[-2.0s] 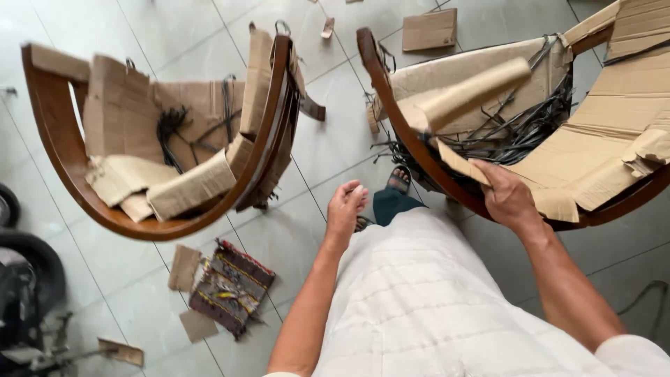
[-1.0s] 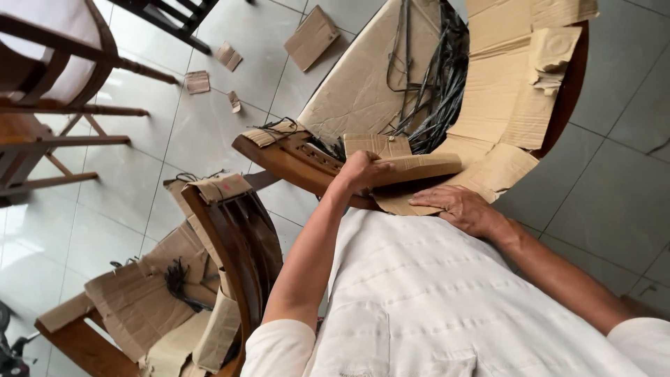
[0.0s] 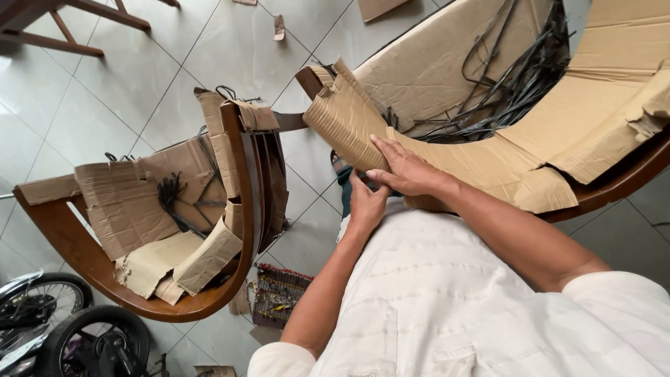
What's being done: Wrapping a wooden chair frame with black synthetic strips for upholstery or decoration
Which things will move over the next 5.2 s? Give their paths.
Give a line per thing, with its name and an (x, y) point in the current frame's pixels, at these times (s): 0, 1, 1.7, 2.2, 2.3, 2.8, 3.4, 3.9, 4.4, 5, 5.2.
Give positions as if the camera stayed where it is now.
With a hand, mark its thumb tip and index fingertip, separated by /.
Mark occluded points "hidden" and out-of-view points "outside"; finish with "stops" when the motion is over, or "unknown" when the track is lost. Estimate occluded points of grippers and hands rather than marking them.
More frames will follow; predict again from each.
folded corrugated cardboard sheet: (348, 120) (361, 116) (362, 116) (360, 113) (360, 114) (360, 114) (358, 118) (353, 110) (352, 117) stops
wide creased cardboard sheet: (476, 173) (484, 178) (478, 186) (469, 185) stops
black synthetic strip: hidden hidden hidden hidden hidden (479, 72) (452, 75) (424, 88) (425, 120) (476, 127) (510, 134)
left hand: (388, 179)/(358, 166) (353, 122)/(320, 118) (353, 117)/(327, 119) (350, 115)/(323, 120) (350, 117)/(323, 121) (349, 110)/(322, 115) (348, 114)/(327, 119) (394, 118)/(382, 82) (403, 121)/(394, 130) stops
right hand: (366, 174)/(368, 136) (385, 170)/(392, 141) (416, 194)/(415, 168) (413, 142)/(406, 144) (427, 136)/(423, 127) (475, 97)/(472, 88) (443, 98)/(444, 92) (430, 112)/(426, 96) (448, 113)/(441, 106) (562, 126)/(560, 118) (637, 144)/(636, 134)

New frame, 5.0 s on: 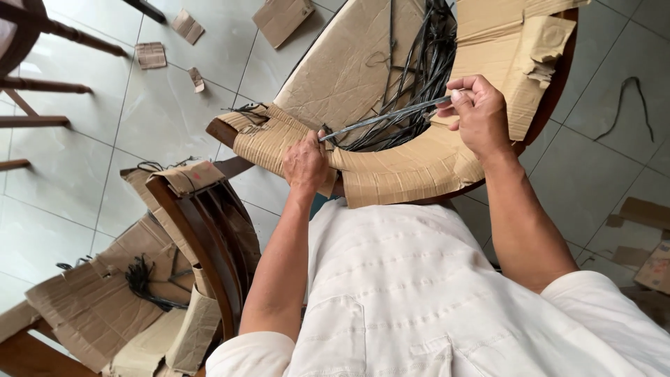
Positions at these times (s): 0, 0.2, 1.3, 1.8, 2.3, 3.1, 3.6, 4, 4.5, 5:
folded corrugated cardboard sheet: (281, 141) (279, 142) (276, 141) (274, 138) (299, 152) stops
wide creased cardboard sheet: (408, 168) (408, 168) (408, 168) (408, 168) (416, 173) (431, 175) (456, 167) (459, 171) (433, 169) (444, 149)
cardboard sheet with torn edge: (518, 68) (518, 68) (518, 68) (518, 68) (518, 68) (518, 68) (536, 79) (538, 74) (529, 78) (523, 90)
black synthetic strip: (385, 117) (418, 113) (458, 133) (486, 196) (520, 194) (548, 110) (564, 104) (558, 100) (551, 93) (551, 99)
left hand: (323, 132)/(318, 147) (324, 133)/(317, 147) (333, 138)/(320, 152) (340, 147)/(328, 147) (371, 148)/(353, 150) (436, 149)/(414, 145) (552, 117)/(506, 104) (545, 138)/(504, 114) (496, 130)/(474, 132) (479, 113)/(464, 122)
right hand: (455, 93)/(450, 86) (524, 86)/(518, 78) (341, 159)/(340, 148) (537, 187)/(533, 190) (625, 164)/(629, 162) (545, 122)/(548, 132) (558, 119)/(562, 132) (553, 106)/(569, 106) (542, 110)/(560, 113) (545, 107)/(564, 111)

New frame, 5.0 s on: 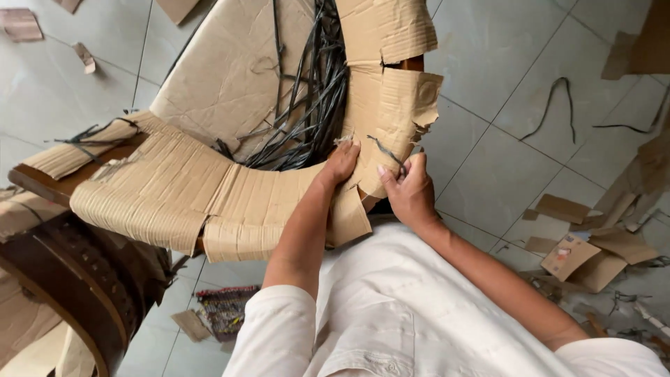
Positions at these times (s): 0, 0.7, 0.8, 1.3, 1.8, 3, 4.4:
cardboard sheet with torn edge: (393, 126) (374, 133) (375, 132) (377, 130) (372, 127) (371, 137) (346, 158)
black synthetic strip: (392, 157) (387, 158) (386, 158) (387, 157) (386, 155) (419, 165) hidden
left hand: (359, 140)/(354, 141) (334, 129)/(328, 139) (324, 130)/(321, 137) (324, 128)/(324, 134) (318, 120)/(319, 129) (356, 137)/(357, 135) (354, 135)/(344, 129)
right hand: (382, 167)/(404, 170) (381, 168)/(402, 171) (381, 168)/(402, 172) (381, 167)/(402, 171) (382, 166)/(402, 170) (436, 169)/(432, 179) (365, 160)/(351, 166)

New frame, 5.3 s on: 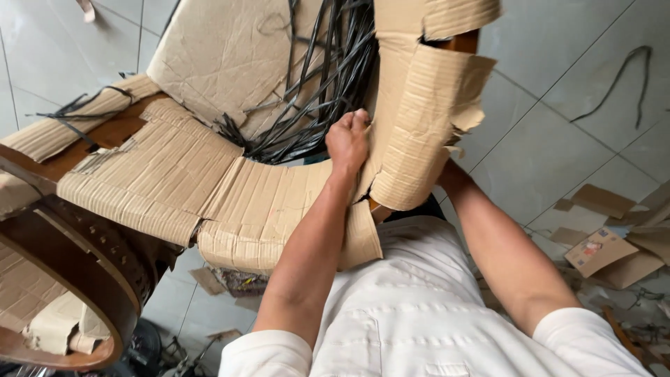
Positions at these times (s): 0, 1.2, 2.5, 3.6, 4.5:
cardboard sheet with torn edge: (424, 120) (423, 106) (424, 111) (425, 103) (425, 103)
black synthetic strip: hidden (420, 168) (438, 185) (436, 182) (412, 171)
left hand: (361, 109)/(368, 116) (432, 184)/(434, 178) (447, 193)/(427, 199) (412, 168)/(416, 164) (414, 153)/(413, 152)
right hand: (408, 165)/(402, 173) (427, 167)/(425, 154) (452, 185)/(459, 191) (506, 192)/(498, 200) (412, 181)/(418, 174)

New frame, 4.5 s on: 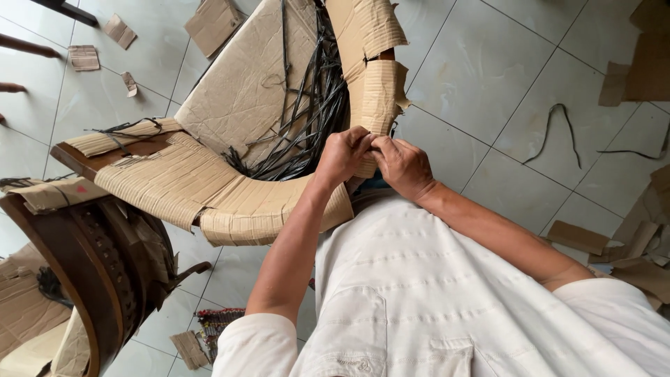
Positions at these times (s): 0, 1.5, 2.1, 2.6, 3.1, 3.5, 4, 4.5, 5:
black synthetic strip: (372, 148) (369, 158) (389, 161) (392, 162) (380, 159) (375, 160) (375, 154) (370, 147) (368, 142)
left hand: (371, 135)/(372, 137) (362, 168)/(355, 165) (372, 159)/(378, 157) (379, 165)/(379, 159) (375, 162)/(377, 159) (373, 161)/(374, 158) (374, 150)/(369, 149) (372, 143)/(369, 143) (366, 146)/(363, 133)
right hand: (372, 153)/(374, 147) (380, 155)/(378, 156) (409, 165)/(409, 169) (412, 161)/(413, 169) (389, 146)/(381, 146) (381, 152)/(379, 154) (385, 150)/(383, 155) (377, 146)/(374, 145) (377, 150)/(374, 147)

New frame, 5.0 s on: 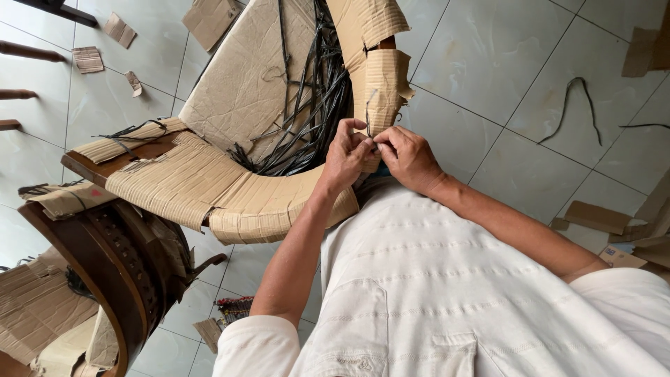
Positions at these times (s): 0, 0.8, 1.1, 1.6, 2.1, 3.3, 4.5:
black synthetic strip: (371, 136) (377, 145) (375, 152) (374, 153) (374, 152) stops
left hand: (368, 141)/(365, 127) (373, 153)/(367, 134) (369, 154)/(369, 144) (381, 161)/(372, 154) (377, 157)/(374, 153) (358, 169)/(349, 164) (346, 192)/(339, 184)
right hand: (379, 144)/(377, 142) (380, 151)/(381, 152) (378, 151)/(379, 157) (379, 149)/(378, 155) (379, 150)/(379, 153) (424, 134)/(423, 135) (418, 210)/(409, 202)

